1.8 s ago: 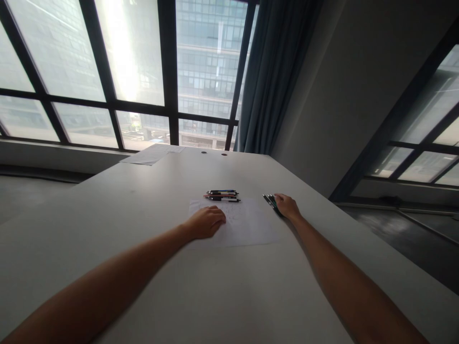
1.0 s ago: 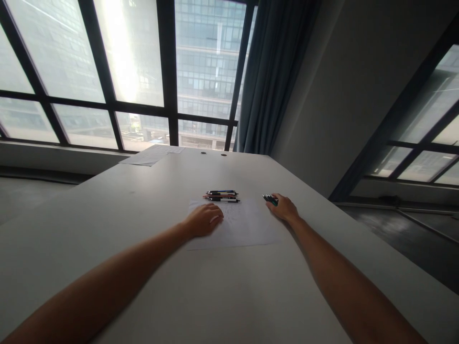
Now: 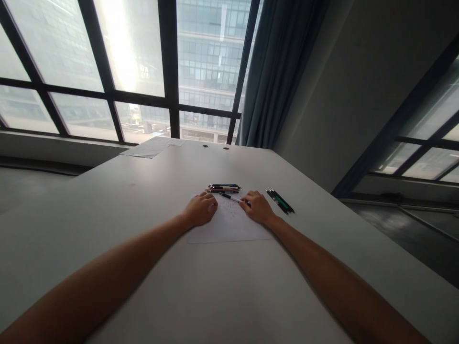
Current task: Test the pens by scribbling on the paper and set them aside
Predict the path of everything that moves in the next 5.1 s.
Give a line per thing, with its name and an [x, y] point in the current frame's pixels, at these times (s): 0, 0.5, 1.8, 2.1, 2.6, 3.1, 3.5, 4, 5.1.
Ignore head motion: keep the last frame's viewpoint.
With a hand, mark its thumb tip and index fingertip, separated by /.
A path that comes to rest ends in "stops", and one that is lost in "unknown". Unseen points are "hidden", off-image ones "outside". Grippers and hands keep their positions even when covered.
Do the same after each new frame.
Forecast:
silver pen with black grip: [233, 199] [223, 201] [234, 197] [234, 198] [233, 199] [234, 198] [235, 198] [223, 200] [220, 203]
left hand: [215, 207]/[217, 207] [219, 202]/[219, 203] [219, 201]/[221, 196] [218, 199]/[218, 197] [216, 198]/[212, 207] [217, 196]/[215, 201] [220, 199]/[220, 196] [223, 204]/[225, 200] [219, 205]/[220, 203]
right hand: [240, 203]/[240, 201] [232, 205]/[232, 204] [248, 191]/[248, 203] [249, 190]/[250, 205] [249, 190]/[249, 205] [248, 191]/[249, 205] [249, 188]/[252, 204] [237, 193]/[237, 209] [232, 202]/[233, 202]

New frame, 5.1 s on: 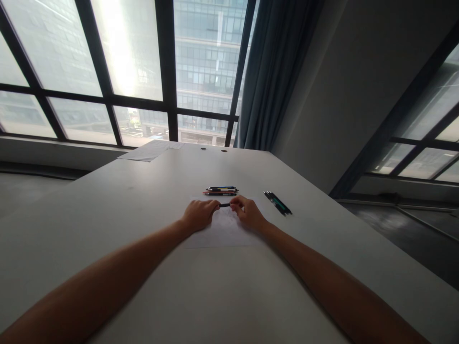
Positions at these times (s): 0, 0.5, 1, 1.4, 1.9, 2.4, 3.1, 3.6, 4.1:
right hand: [229, 204]/[230, 205] [230, 205]/[230, 209] [244, 205]/[244, 205] [244, 202]/[242, 202] [244, 202]/[242, 202] [238, 204]/[235, 200] [238, 204]/[236, 205] [241, 203]/[241, 205] [232, 210]/[231, 210]

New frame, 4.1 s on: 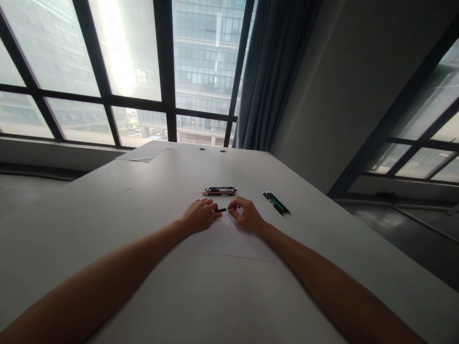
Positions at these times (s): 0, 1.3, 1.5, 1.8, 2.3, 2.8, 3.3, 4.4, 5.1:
silver pen with black grip: [214, 212] [201, 207] [200, 207] [201, 208] [204, 206] [203, 204] [203, 200] [207, 200] [202, 207]
thin pen ink refill: hidden [219, 203] [219, 203] [220, 205] [225, 205] [233, 204] [233, 209] [231, 210] [233, 207]
left hand: [220, 213]/[218, 213] [208, 210]/[215, 204] [209, 209]/[216, 204] [210, 210]/[217, 204] [215, 210]/[225, 205] [214, 206]/[221, 201] [208, 208]/[224, 203] [207, 206]/[219, 199] [211, 208]/[214, 206]
right hand: [231, 210]/[229, 210] [244, 202]/[246, 204] [239, 206]/[242, 207] [234, 206]/[232, 202] [229, 206]/[228, 207] [243, 206]/[242, 206] [243, 203]/[241, 204] [234, 210]/[233, 211] [237, 206]/[236, 207]

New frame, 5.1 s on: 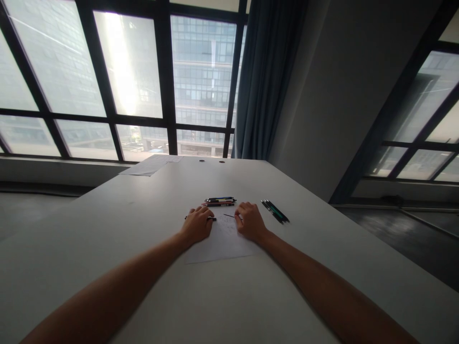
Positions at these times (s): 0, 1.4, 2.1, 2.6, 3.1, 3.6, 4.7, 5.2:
silver pen with black grip: [202, 219] [204, 213] [205, 213] [205, 213] [205, 213] [206, 214] [211, 211] [212, 215]
left hand: [211, 220]/[214, 217] [209, 213]/[215, 211] [208, 215]/[217, 211] [209, 216]/[217, 211] [210, 216]/[218, 212] [210, 216]/[219, 212] [212, 216]/[222, 208] [216, 218]/[217, 214]

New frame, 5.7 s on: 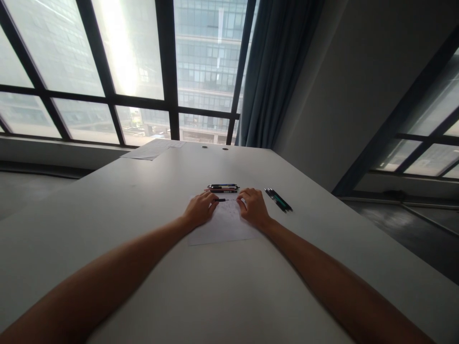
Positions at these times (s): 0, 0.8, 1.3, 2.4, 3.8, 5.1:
left hand: [217, 202]/[218, 201] [218, 204]/[220, 202] [219, 204]/[220, 203] [220, 205]/[221, 204] [217, 199]/[222, 191] [219, 205]/[224, 201]

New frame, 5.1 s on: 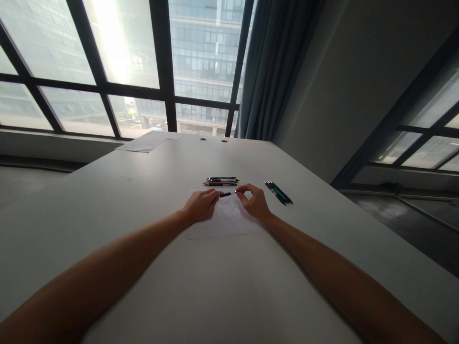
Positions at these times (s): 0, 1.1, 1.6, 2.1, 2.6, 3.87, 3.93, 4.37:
silver pen with black grip: [219, 196] [220, 196] [220, 197] [221, 197] [222, 198] [244, 196] stops
right hand: [238, 192]/[236, 192] [235, 196]/[233, 195] [232, 196]/[233, 193] [232, 197]/[233, 197] [234, 193]/[236, 203] [226, 207]/[237, 204] stops

